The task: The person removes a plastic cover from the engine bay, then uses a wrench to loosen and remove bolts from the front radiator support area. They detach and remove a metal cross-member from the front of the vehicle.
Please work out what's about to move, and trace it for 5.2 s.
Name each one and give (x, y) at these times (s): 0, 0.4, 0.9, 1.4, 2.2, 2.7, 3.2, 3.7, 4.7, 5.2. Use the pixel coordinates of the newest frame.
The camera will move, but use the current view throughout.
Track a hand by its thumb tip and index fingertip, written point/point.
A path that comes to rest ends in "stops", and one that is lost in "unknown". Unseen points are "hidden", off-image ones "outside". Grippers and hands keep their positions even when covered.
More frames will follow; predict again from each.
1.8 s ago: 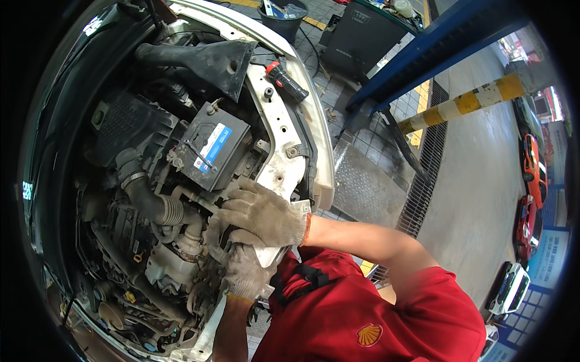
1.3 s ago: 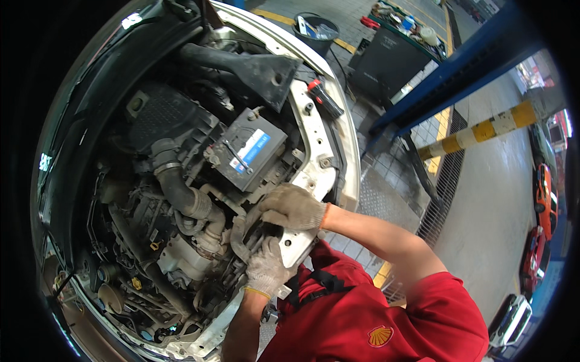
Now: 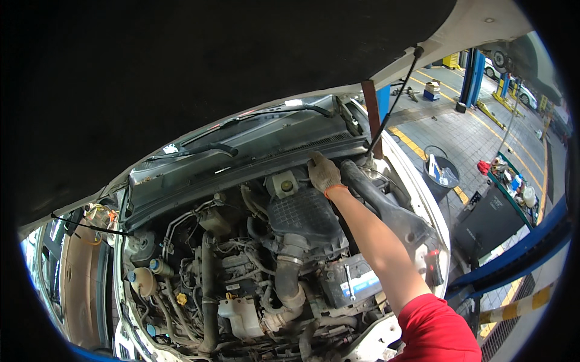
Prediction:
small metal bolt: hidden hidden hidden (275, 150) (337, 217) (380, 315) (400, 329) (391, 329) hidden hidden
left hand: (329, 357)/(333, 348) (329, 353)/(330, 340) (331, 352)/(329, 337) (332, 353)/(329, 334) outside/(338, 353) outside/(335, 349) outside/(331, 354) outside/(334, 354) outside/(334, 351) outside/(335, 351)
right hand: (309, 162)/(311, 156) (282, 152)/(281, 146) (275, 150)/(277, 151) (272, 146)/(276, 145) (347, 215)/(333, 203) (392, 314)/(373, 312) (401, 331)/(402, 324) (395, 332)/(394, 327) (388, 327)/(402, 321) (393, 323)/(405, 325)

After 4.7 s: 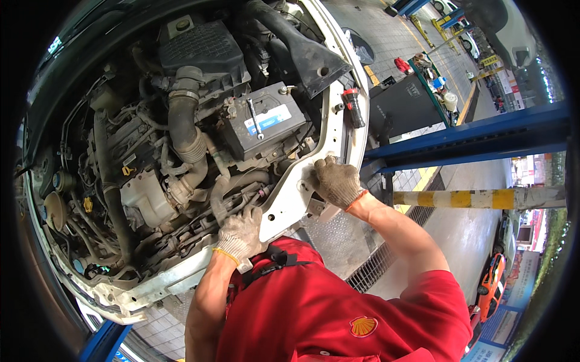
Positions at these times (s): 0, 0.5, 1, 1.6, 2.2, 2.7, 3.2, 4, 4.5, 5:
white metal cross-member: (198, 266) (197, 267) (198, 265) (204, 265) (205, 261) (202, 262) (175, 273) (172, 289) (157, 294) (151, 297)
left hand: (267, 243)/(253, 212) (267, 242)/(254, 212) (266, 242)/(254, 212) (270, 240)/(260, 210) (264, 238)/(261, 208) (268, 239)/(261, 207) (276, 237)/(269, 212) (175, 305)/(157, 295) (143, 294)/(134, 285) (141, 292)/(129, 280)
right hand: (308, 176)/(322, 170) (312, 171)/(325, 174) (309, 175)/(322, 170) (315, 171)/(322, 172) (318, 168)/(330, 166) (314, 167)/(328, 166) (159, 285)/(163, 269) (147, 285)/(141, 279) (142, 288)/(139, 282) (103, 262)/(109, 262)

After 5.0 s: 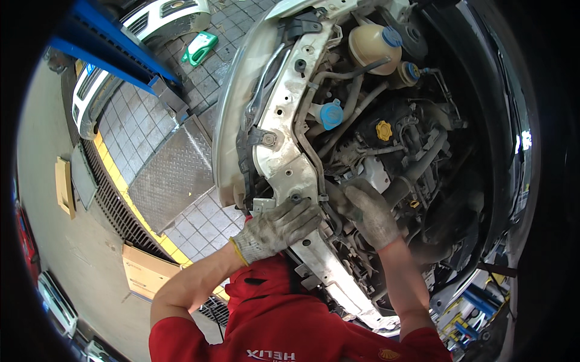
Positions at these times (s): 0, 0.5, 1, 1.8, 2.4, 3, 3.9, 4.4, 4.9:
white metal cross-member: (341, 286) (338, 287) (336, 287) (336, 285) (337, 283) (335, 283) (339, 284) (341, 285) (333, 275)
left hand: (299, 231)/(317, 217) (298, 227)/(321, 213) (303, 222)/(322, 213) (304, 225)/(325, 214) (309, 219)/(326, 207) (306, 225)/(325, 212) (304, 224)/(330, 210) (296, 233)/(321, 212) (295, 248)/(310, 226)
right hand: (350, 187)/(345, 192) (300, 177)/(302, 164) (301, 176)/(299, 167) (311, 179)/(300, 171) (314, 168)/(314, 160) (304, 169)/(311, 166) (305, 166)/(311, 161) (311, 168)/(312, 156) (282, 159)/(283, 142)

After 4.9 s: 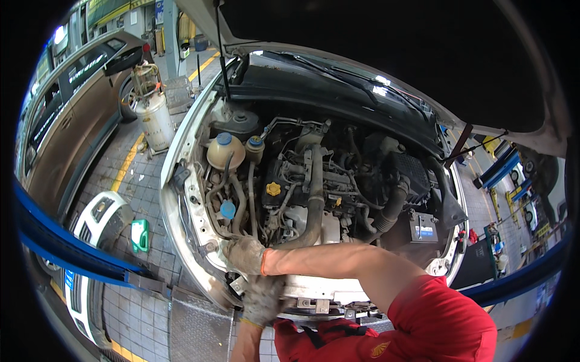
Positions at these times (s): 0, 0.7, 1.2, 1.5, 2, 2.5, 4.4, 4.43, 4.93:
white metal cross-member: (333, 291) (335, 288) (332, 291) (339, 291) (357, 288) (368, 285) (362, 296) (361, 294) hidden
left hand: (291, 299)/(282, 277) (295, 287)/(291, 280) (280, 276)/(273, 272) (223, 254)/(216, 250) (217, 240)/(204, 246) (209, 228)/(192, 230) (364, 287)/(361, 281) (365, 288)/(362, 282) (364, 282)/(364, 271)
right hand: (237, 259)/(228, 249) (229, 260)/(213, 247) (274, 255)/(274, 248) (319, 288)/(323, 272) (368, 288)/(369, 277) (410, 284)/(407, 279) (450, 171)/(447, 167) (448, 165)/(444, 162) (411, 128)/(410, 126)

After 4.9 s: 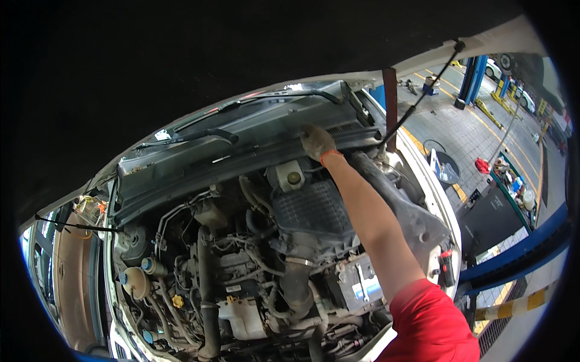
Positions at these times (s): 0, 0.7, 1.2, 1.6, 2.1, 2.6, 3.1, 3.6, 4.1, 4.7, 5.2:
small metal bolt: hidden hidden (276, 132) (314, 173) (336, 276) outside outside outside (409, 337) hidden hidden
left hand: outside/(287, 361) (290, 361)/(283, 352) outside/(282, 352) outside outside outside outside outside (355, 354)/(361, 323) (356, 359)/(359, 328) (364, 361)/(363, 329)
right hand: (302, 133)/(303, 127) (286, 136)/(293, 135) (274, 135)/(277, 133) (321, 169)/(315, 164) (341, 280)/(336, 273) outside outside outside (407, 344)/(409, 338) (400, 334)/(395, 330) (400, 333)/(400, 326)

